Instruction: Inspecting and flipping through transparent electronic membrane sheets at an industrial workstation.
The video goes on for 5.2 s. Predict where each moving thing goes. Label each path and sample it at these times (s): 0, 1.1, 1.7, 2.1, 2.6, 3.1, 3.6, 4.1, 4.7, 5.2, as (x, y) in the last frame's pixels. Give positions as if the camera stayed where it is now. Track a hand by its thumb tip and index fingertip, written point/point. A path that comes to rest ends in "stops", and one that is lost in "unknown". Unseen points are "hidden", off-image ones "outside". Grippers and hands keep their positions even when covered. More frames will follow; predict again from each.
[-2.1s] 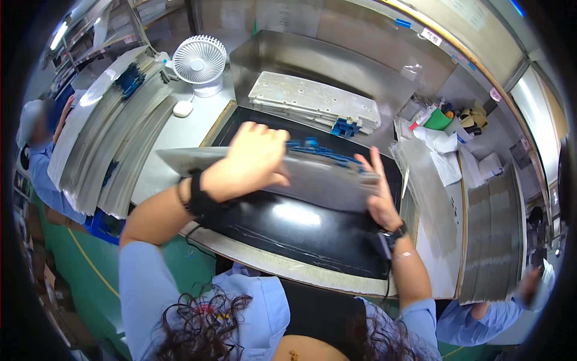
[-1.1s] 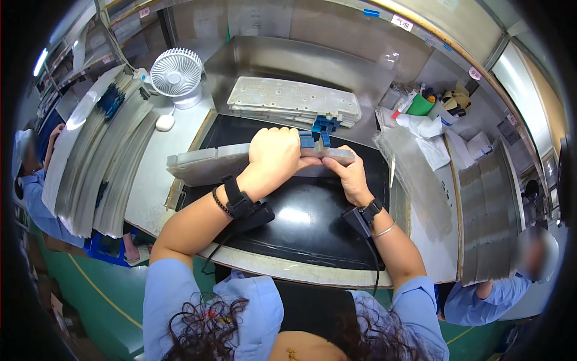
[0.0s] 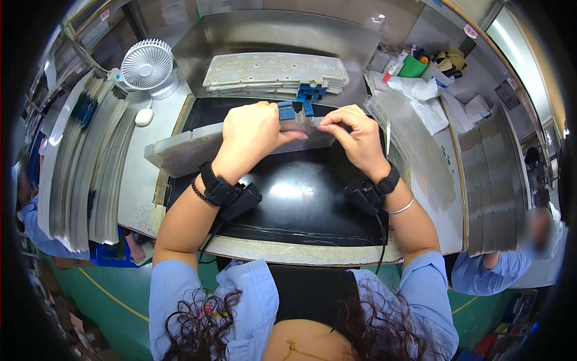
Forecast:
stack of transparent membrane sheets with blue tabs: (248, 144) (248, 142) (245, 143) (245, 142) (245, 141) (246, 140) (245, 139) (247, 142) (215, 85) (216, 80)
left hand: (302, 140)/(266, 123) (300, 138)/(263, 125) (298, 140)/(273, 121) (298, 145)/(273, 118) (297, 141)/(273, 107) (296, 137)/(273, 107) (295, 137)/(275, 99) (298, 134)/(268, 110) (206, 66)/(202, 60) (192, 54)/(195, 69)
right hand: (326, 128)/(326, 124) (339, 137)/(342, 134) (315, 117)/(312, 112) (328, 120)/(328, 111) (298, 137)/(303, 114) (297, 133)/(304, 111) (296, 129)/(297, 108) (319, 127)/(323, 107) (304, 233)/(288, 205) (256, 208)/(243, 199)

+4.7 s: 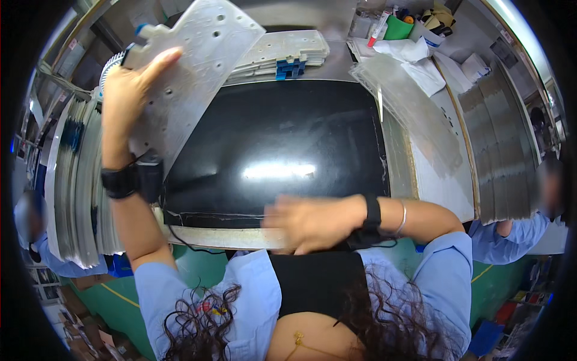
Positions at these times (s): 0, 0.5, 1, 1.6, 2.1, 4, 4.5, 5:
stack of transparent membrane sheets with blue tabs: (185, 81) (181, 76) (250, 178) (259, 182) (255, 183) (259, 186) stops
left hand: (170, 66)/(168, 60) (150, 59)/(160, 71) (260, 141)/(272, 130) (264, 146)/(276, 136) (264, 145)/(271, 138) (263, 150)/(276, 135) stops
right hand: (302, 214)/(281, 188) (248, 195)/(235, 188) (315, 121)/(311, 117) (326, 117)/(331, 120) (311, 118)/(322, 116) (330, 126)/(333, 127) stops

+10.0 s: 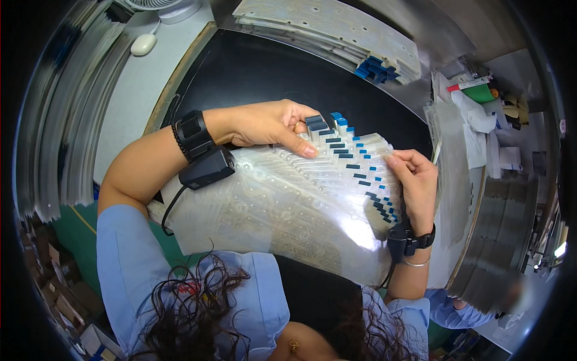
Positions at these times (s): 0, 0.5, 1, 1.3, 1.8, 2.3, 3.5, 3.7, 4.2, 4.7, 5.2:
right hand: (390, 156)/(387, 157) (388, 156)/(386, 153) (394, 163)/(389, 156) (396, 166)/(392, 159) (391, 157)/(389, 158) (389, 157)/(389, 157) (391, 159)/(391, 158) (389, 156)/(388, 155) (389, 157)/(388, 157) (386, 155)/(383, 152) (390, 159)/(394, 147)

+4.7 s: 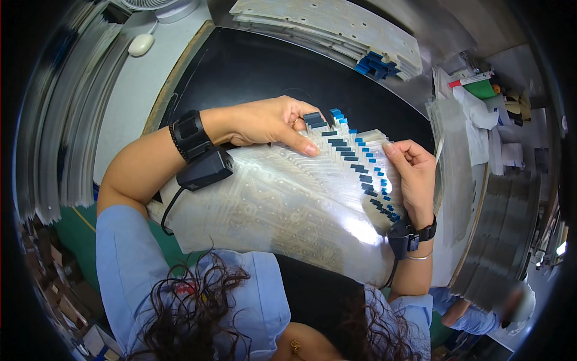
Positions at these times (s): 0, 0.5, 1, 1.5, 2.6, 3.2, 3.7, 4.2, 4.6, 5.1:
right hand: (388, 151)/(385, 149) (392, 155)/(396, 143) (390, 151)/(388, 147) (389, 155)/(389, 160) (398, 149)/(391, 156) (391, 156)/(388, 153) (391, 154)/(389, 153) (392, 153)/(390, 151) stops

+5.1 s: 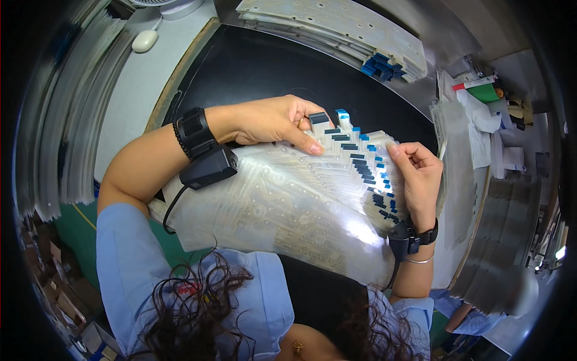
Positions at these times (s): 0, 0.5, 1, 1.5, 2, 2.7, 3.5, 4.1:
left hand: (323, 155)/(331, 141) (323, 153)/(333, 138) (319, 152)/(329, 143) (320, 151)/(328, 140) (316, 147)/(323, 142) (316, 148)/(322, 141) (318, 149)/(324, 137) (319, 142)/(330, 134)

